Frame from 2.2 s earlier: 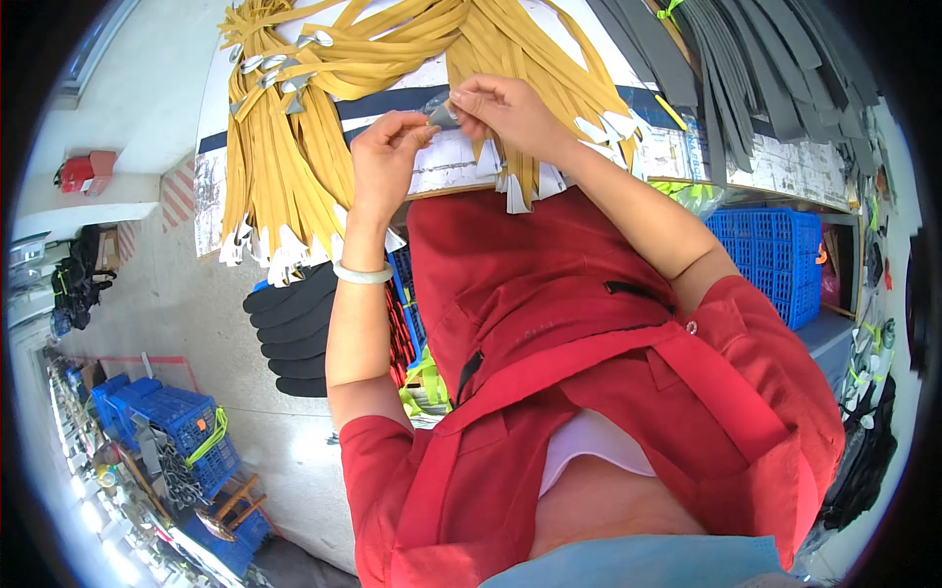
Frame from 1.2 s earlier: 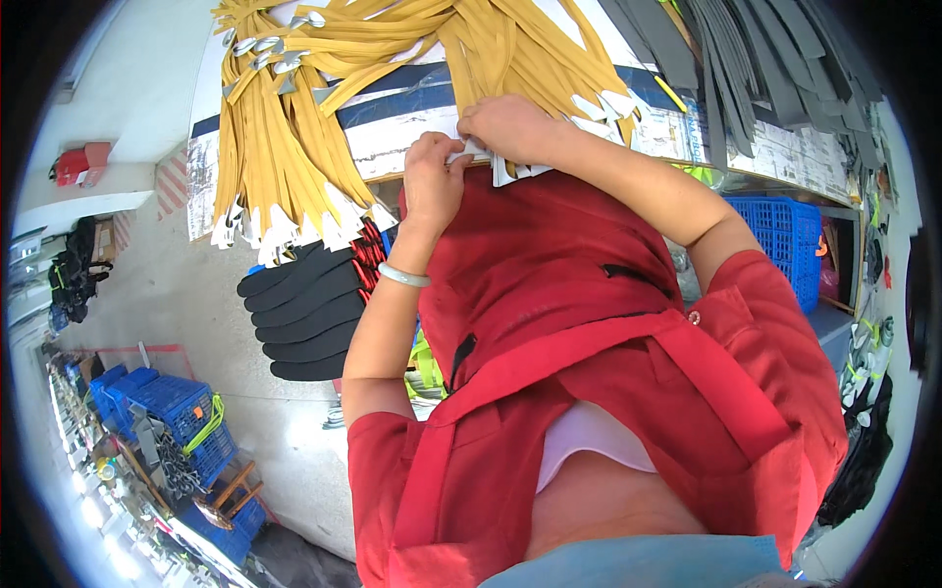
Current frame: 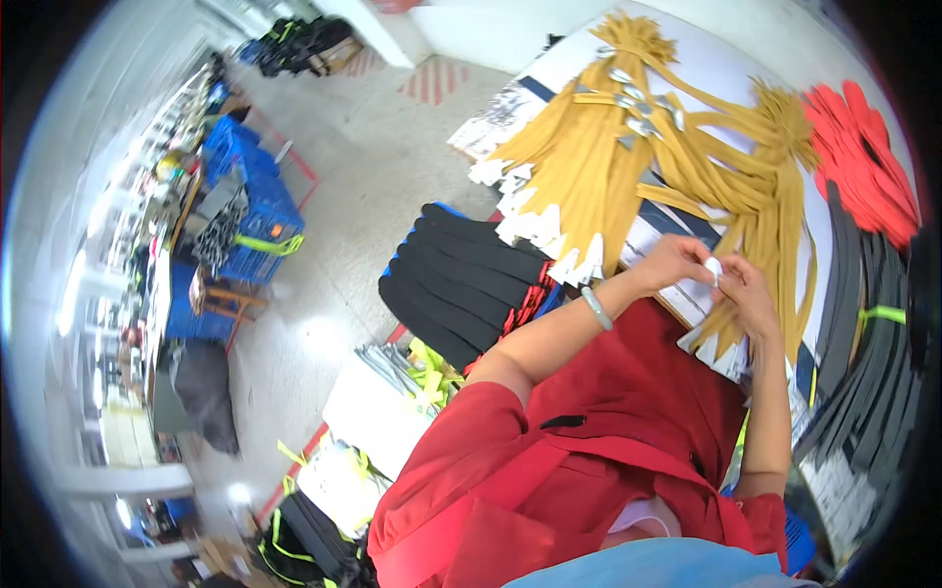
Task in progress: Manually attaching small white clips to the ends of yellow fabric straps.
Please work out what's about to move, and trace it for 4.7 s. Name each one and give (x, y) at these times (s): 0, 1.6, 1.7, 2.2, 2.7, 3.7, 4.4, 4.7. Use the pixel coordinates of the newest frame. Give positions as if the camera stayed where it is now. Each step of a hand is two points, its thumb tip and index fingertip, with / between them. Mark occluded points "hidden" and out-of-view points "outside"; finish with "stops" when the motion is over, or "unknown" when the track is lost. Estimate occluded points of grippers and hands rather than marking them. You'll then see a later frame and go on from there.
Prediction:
yellow strap with white tip: hidden hidden hidden (723, 296) (727, 286) (729, 264) (724, 273) (743, 271)
left hand: (708, 278)/(711, 267) (564, 156)/(561, 148) (629, 222)/(631, 216) (677, 348)/(684, 349) (700, 339)/(704, 334) (690, 288)/(697, 284) (686, 281)/(690, 266) (691, 288)/(699, 279)
right hand: (718, 275)/(716, 270) (738, 264)/(730, 271) (750, 287)/(743, 289) (720, 330)/(718, 329) (725, 325)/(723, 326) (701, 312)/(702, 304) (703, 284)/(710, 286) (711, 292)/(711, 286)

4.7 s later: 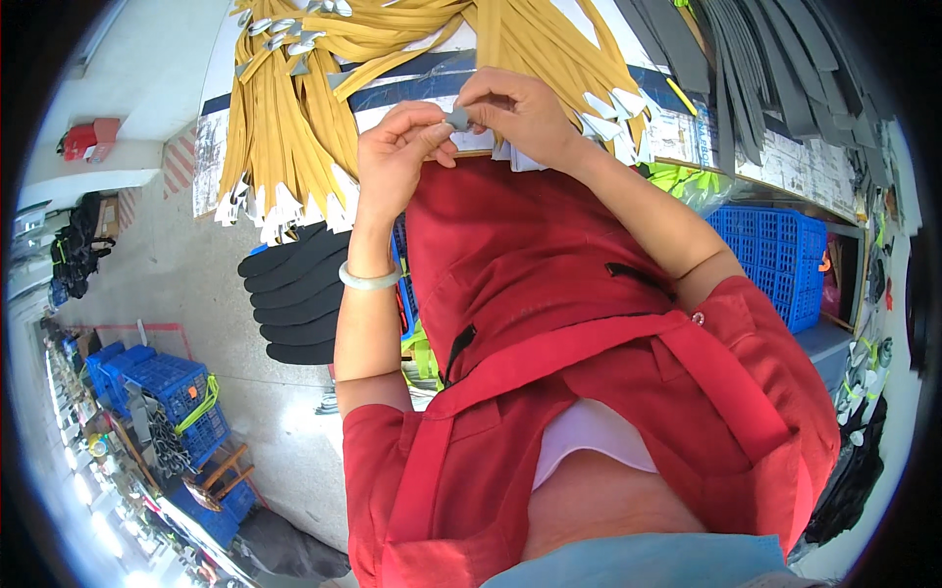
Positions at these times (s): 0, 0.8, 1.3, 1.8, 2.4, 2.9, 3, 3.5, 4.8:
yellow strap with white tip: hidden (536, 85) (525, 90) (501, 58) (502, 64) (436, 66) hidden hidden hidden
yellow strap with white tip: hidden hidden hidden hidden hidden hidden (562, 67) (570, 73) (511, 39)
left hand: (445, 126)/(444, 111) (493, 167)/(496, 157) (521, 152)/(524, 134) (501, 120)/(498, 103) (480, 106)/(479, 89) (369, 113)/(365, 107) (291, 131)/(274, 126) (558, 146)/(565, 136) (497, 104)/(499, 91)
right hand: (467, 110)/(461, 105) (550, 114)/(550, 120) (541, 154)/(546, 138) (510, 101)/(507, 105) (505, 97)/(500, 90) (553, 89)/(552, 104) (590, 84)/(587, 97) (609, 128)/(603, 107) (519, 96)/(511, 88)

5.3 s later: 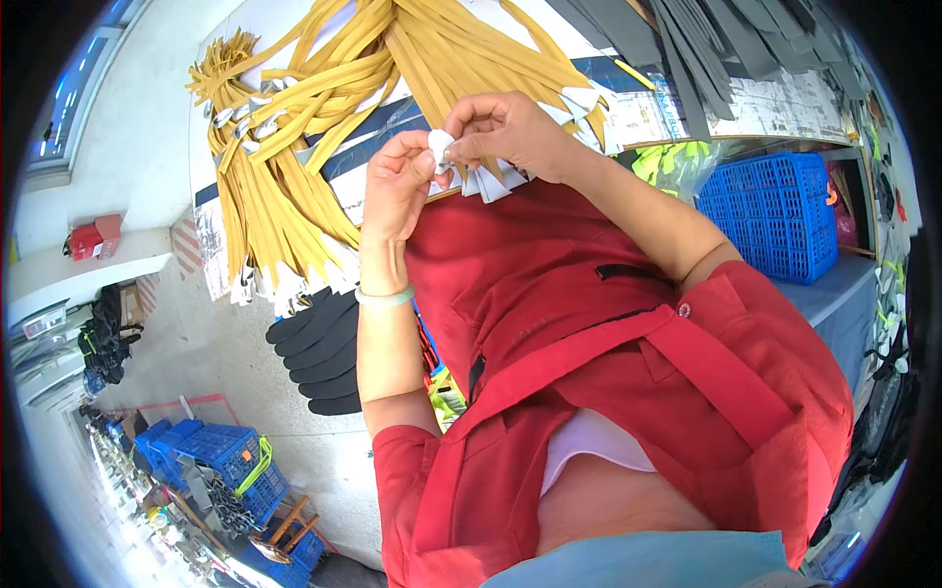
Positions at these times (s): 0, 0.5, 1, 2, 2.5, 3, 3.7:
yellow strap with white tip: (427, 91) (410, 94) (413, 100) (300, 138) stops
yellow strap with white tip: hidden hidden hidden (496, 99) (473, 100) (438, 82) (423, 82)
left hand: (433, 157)/(434, 147) (428, 157)/(416, 150) (426, 157)/(424, 136) (383, 209)/(384, 201) (504, 151)/(496, 129) (461, 140)/(455, 129) (426, 150)/(425, 136)
right hand: (450, 154)/(441, 142) (438, 143)/(443, 135) (448, 143)/(441, 137) (555, 139)/(535, 125) (509, 133)/(510, 133) (471, 124)/(469, 124) (442, 143)/(438, 134)

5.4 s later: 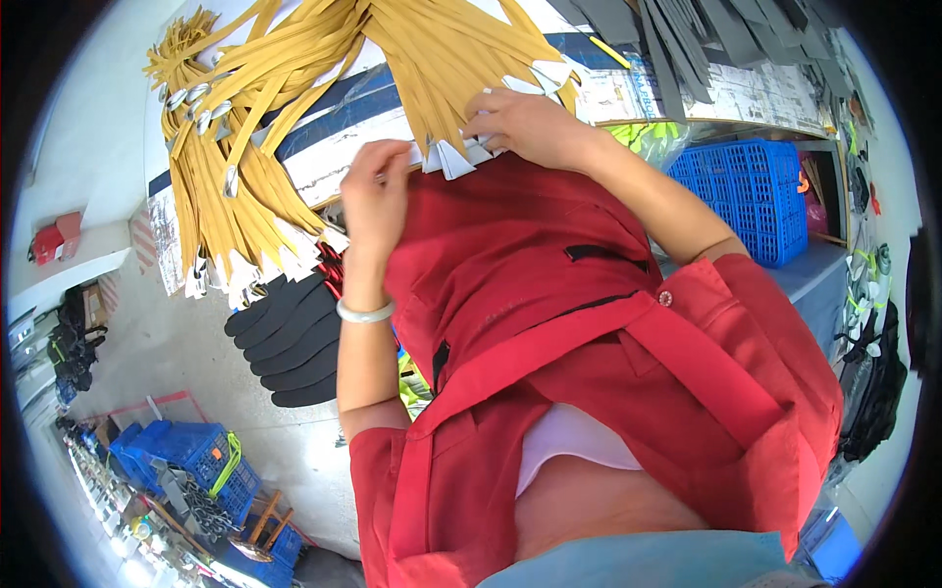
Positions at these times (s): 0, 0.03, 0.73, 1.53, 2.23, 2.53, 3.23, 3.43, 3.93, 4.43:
yellow strap with white tip: (447, 88) (448, 88) (416, 50) (393, 57) (391, 68) (310, 87) hidden hidden hidden hidden
yellow strap with white tip: hidden hidden hidden hidden hidden hidden (449, 47) (454, 52) (420, 52) (385, 52)
left hand: (389, 155)/(389, 145) (418, 153)/(418, 142) (440, 122)/(436, 104) (409, 103)/(403, 97) (400, 125)/(400, 123) (259, 148)/(265, 149) (161, 224)/(155, 216) (321, 151)/(324, 139) (442, 109)/(435, 96) (404, 112)/(397, 100)
right hand: (494, 130)/(481, 118) (490, 142)/(474, 130) (449, 100)/(448, 88) (405, 99)/(415, 96) (414, 100)/(415, 108) (486, 61)/(491, 80) (494, 81)/(508, 80) (505, 90)/(512, 81) (455, 97)/(453, 90) (407, 103)/(406, 99)

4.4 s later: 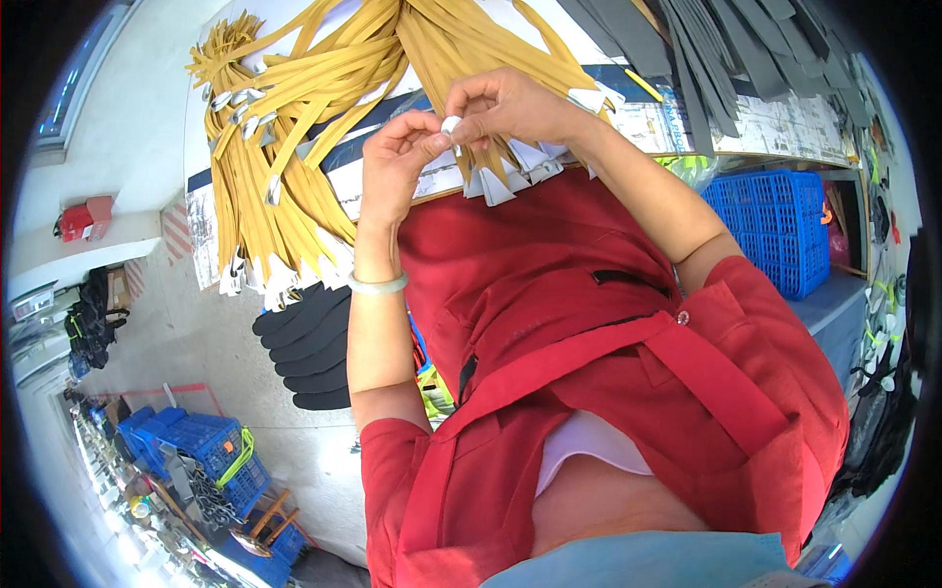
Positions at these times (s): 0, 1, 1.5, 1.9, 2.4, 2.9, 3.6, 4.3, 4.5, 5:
yellow strap with white tip: hidden hidden hidden (522, 72) (467, 75) (437, 83) (425, 68) (426, 78) (433, 76) (435, 99)
left hand: (448, 139)/(441, 128) (434, 143)/(430, 122) (250, 207)/(240, 199) (437, 178)/(440, 165) (493, 136)/(492, 128) (447, 155)/(446, 143) (435, 137)/(425, 133) (431, 147)/(433, 144) (423, 142)/(410, 108) (442, 160)/(442, 150)
right hand: (451, 132)/(450, 127) (454, 126)/(444, 119) (550, 123)/(548, 120) (583, 112)/(585, 101) (503, 122)/(500, 120) (467, 147)/(456, 134) (440, 122)/(453, 122) (444, 128)/(434, 125) (457, 122)/(455, 123) (453, 136)/(463, 148)

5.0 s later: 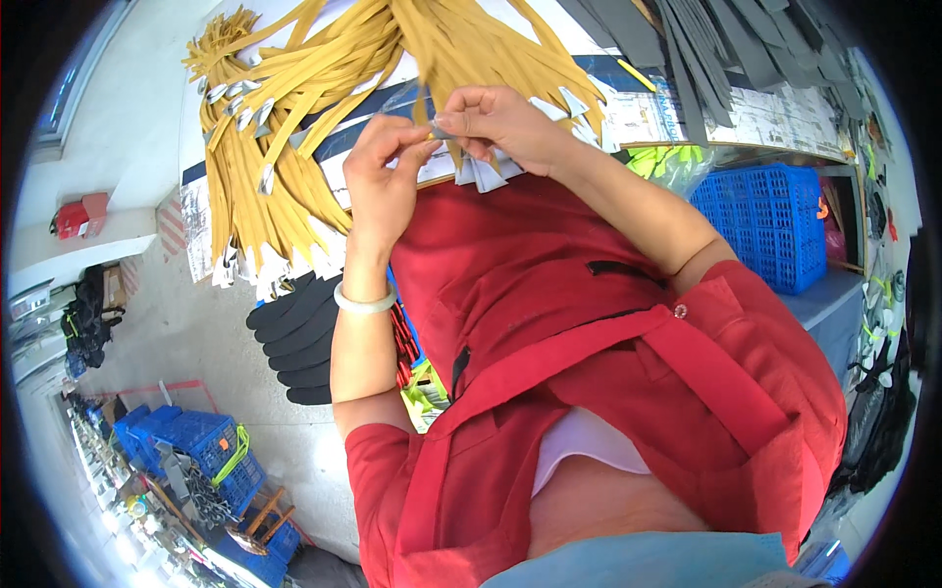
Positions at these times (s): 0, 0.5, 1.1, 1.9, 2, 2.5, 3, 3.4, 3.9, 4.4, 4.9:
yellow strap with white tip: (421, 85) (251, 62) hidden hidden hidden hidden hidden hidden hidden hidden hidden
yellow strap with white tip: hidden hidden (506, 71) (453, 50) (442, 51) (430, 46) (431, 55) (429, 62) hidden hidden hidden
yellow strap with white tip: hidden hidden hidden hidden hidden hidden hidden (532, 19) (553, 45) (554, 59) (532, 79)
left hand: (429, 146)/(429, 136) (195, 225)/(186, 221) (511, 140)/(515, 129) (462, 100)/(458, 88) (456, 99)/(454, 88) (447, 100)/(441, 83) (431, 100)/(422, 83) (429, 109)/(429, 112) (384, 138)/(383, 127) (502, 150)/(504, 129) (471, 164)/(465, 148)
right hand: (439, 120)/(450, 132) (528, 142)/(537, 150) (548, 118)/(557, 112) (486, 94)/(474, 88) (476, 96)/(463, 85) (464, 94)/(461, 91) (454, 85)/(458, 84) (467, 94)/(478, 112) (604, 87)/(604, 76) (521, 141)/(520, 127) (503, 155)/(493, 144)

